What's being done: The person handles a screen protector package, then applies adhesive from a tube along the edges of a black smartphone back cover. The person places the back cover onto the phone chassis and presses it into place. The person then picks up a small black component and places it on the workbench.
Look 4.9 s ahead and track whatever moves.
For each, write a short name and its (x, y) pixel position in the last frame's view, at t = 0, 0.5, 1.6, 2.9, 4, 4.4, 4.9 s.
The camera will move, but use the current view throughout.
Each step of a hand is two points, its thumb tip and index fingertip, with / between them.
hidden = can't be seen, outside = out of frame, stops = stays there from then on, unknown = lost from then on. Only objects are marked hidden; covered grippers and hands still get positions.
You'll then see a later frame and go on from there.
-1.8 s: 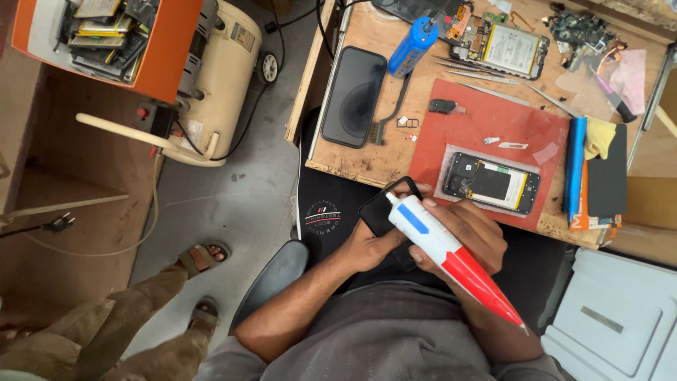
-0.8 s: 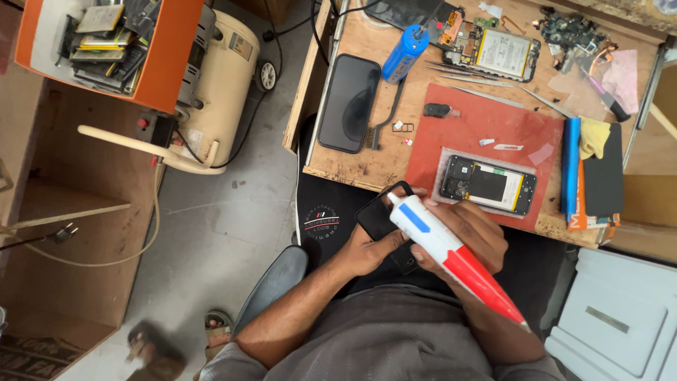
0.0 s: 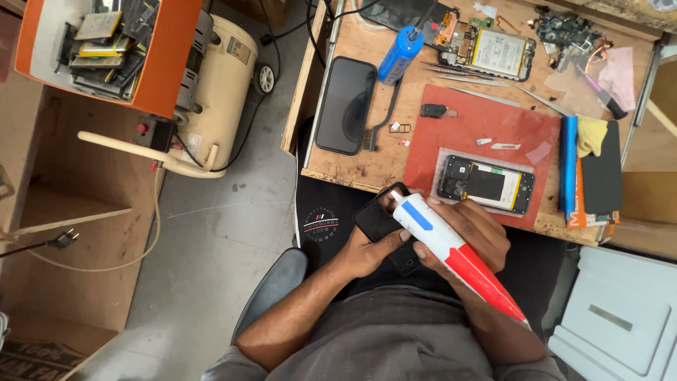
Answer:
red and white adhesive tube: (455, 251) (461, 250) (508, 223) (492, 249) (476, 247) stops
black smartphone back cover: (396, 228) (396, 227) (420, 228) (470, 177) (472, 181) stops
left hand: (410, 232)/(413, 196) (408, 234)/(412, 195) (426, 247)/(427, 200) (463, 154)/(488, 150) (467, 160)/(497, 154) stops
right hand: (412, 240)/(439, 197) (415, 236)/(443, 193) (454, 218)/(504, 178) (459, 242)/(471, 206) (444, 239)/(456, 206) (444, 238)/(458, 206) (449, 235)/(462, 206)

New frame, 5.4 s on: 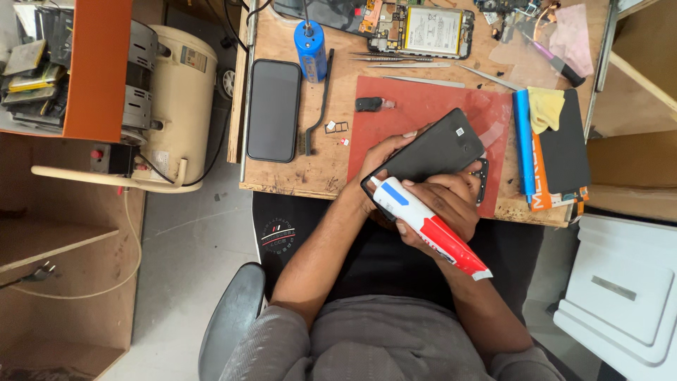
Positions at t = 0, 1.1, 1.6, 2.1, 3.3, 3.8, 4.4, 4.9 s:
red and white adhesive tube: (427, 223) (439, 221) (446, 220) (452, 218) (466, 213) (470, 211) (470, 211) (477, 209)
black smartphone back cover: (422, 159) (424, 165) (423, 170) (424, 171) (423, 173) (423, 174) (419, 174) (416, 176)
left hand: (411, 136)/(442, 129) (410, 136)/(441, 135) (411, 138)/(441, 135) (411, 140)/(440, 136) (412, 138)/(442, 138) (413, 141)/(441, 142) stops
right hand: (394, 217)/(408, 181) (402, 212)/(418, 178) (408, 209)/(425, 177) (412, 207)/(430, 173) (424, 201)/(444, 168) (428, 197)/(449, 166) (434, 197)/(455, 163) (440, 192)/(462, 162)

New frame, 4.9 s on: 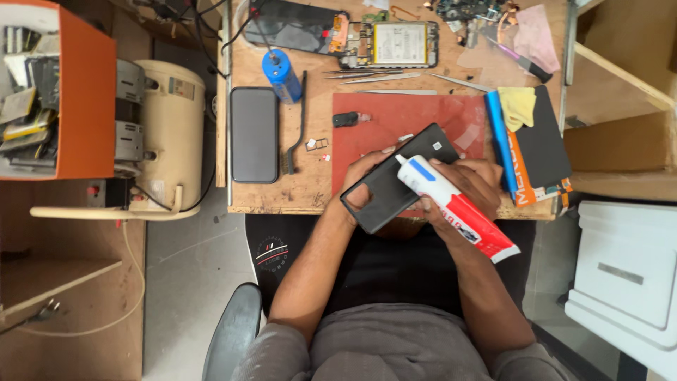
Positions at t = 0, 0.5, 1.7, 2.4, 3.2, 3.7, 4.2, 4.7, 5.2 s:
red and white adhesive tube: (454, 204) (463, 203) (477, 198) (486, 194) (495, 192) (509, 199) (498, 237) (453, 252) (449, 257)
black smartphone back cover: (399, 178) (402, 178) (400, 183) (400, 184) (401, 186) (404, 186) (424, 179) (423, 188) (420, 191)
left hand: (388, 150)/(415, 144) (391, 149)/(417, 144) (391, 152)/(422, 141) (392, 154)/(425, 142) (393, 158)/(430, 143) (397, 149)/(440, 143) (402, 205)/(438, 129) (383, 209)/(443, 156) (380, 214)/(440, 158)
right hand: (416, 191)/(436, 160) (425, 190)/(446, 156) (438, 185)/(460, 152) (447, 181)/(468, 150) (456, 177)/(478, 147) (476, 186)/(488, 152) (469, 245)/(477, 187) (410, 252)/(427, 199) (406, 251)/(426, 200)

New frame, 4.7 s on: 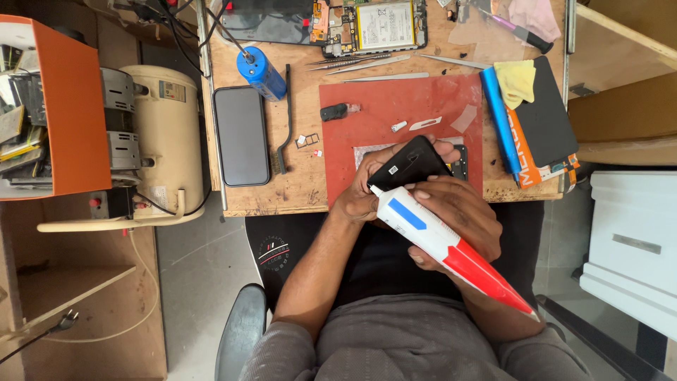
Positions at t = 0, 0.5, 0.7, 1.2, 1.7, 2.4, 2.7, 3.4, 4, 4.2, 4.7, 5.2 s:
red and white adhesive tube: (450, 248) (445, 254) (447, 252) (454, 251) (462, 250) (469, 246) (475, 241) (483, 238) (490, 238) (489, 240) (484, 249) (565, 166)
black smartphone back cover: (415, 180) (413, 183) (413, 184) (413, 187) (416, 189) (415, 190) (414, 190) (413, 192) (413, 195) (412, 196) (413, 195) (410, 175)
left hand: (374, 207)/(435, 143) (372, 213)/(432, 146) (371, 210)/(434, 147) (384, 214)/(437, 154) (391, 219)/(438, 155) (391, 222)/(436, 158) (392, 222)/(435, 158) (388, 222)/(437, 162) (385, 223)/(436, 168) (388, 225)/(434, 169) (388, 226)/(434, 162) (383, 207)/(387, 121)
right hand: (405, 251)/(419, 193) (400, 250)/(418, 195) (401, 250)/(419, 194) (408, 246)/(426, 192) (415, 243)/(438, 192) (422, 239)/(444, 188) (425, 237)/(448, 186) (436, 232)/(459, 181) (441, 234)/(468, 180) (443, 233)/(472, 180) (445, 257)/(462, 195) (544, 182)/(546, 111)

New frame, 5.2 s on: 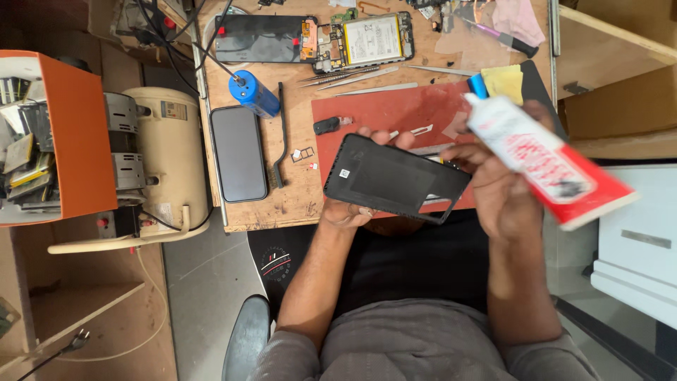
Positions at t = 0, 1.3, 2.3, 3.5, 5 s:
red and white adhesive tube: (545, 162) (503, 173) (420, 218) (404, 223) (413, 222)
black smartphone back cover: (397, 179) (402, 197) (385, 136) (399, 145) (400, 152)
left hand: (372, 212)/(372, 128) (391, 171)/(439, 175) (373, 113)/(408, 124) (385, 124)/(432, 130) (382, 123)/(414, 136)
right hand: (523, 179)/(524, 109) (447, 169)/(519, 123) (378, 221)/(393, 177) (368, 221)/(385, 182) (373, 220)/(390, 179)

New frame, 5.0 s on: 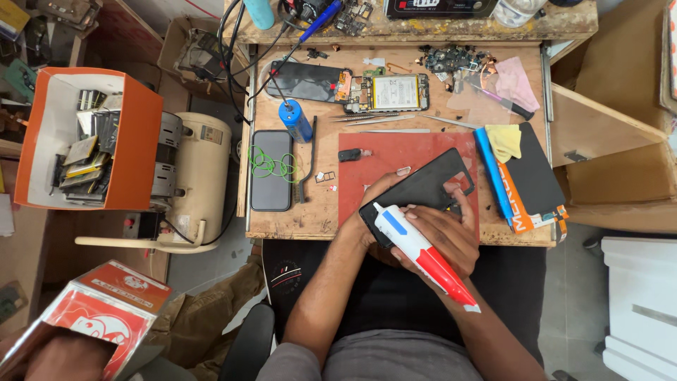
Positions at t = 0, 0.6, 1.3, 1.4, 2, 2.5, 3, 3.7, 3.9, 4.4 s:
red and white adhesive tube: (422, 253) (422, 253) (428, 251) (434, 249) (437, 252) (442, 250) (447, 249) (452, 249) stops
right hand: (388, 246)/(407, 214) (391, 243)/(411, 213) (398, 239)/(417, 211) (399, 238)/(419, 210) (406, 238)/(428, 210) (410, 238)/(431, 211) (413, 236)/(434, 209) (419, 236)/(442, 207) (419, 235)/(446, 204) (424, 235)/(448, 204)

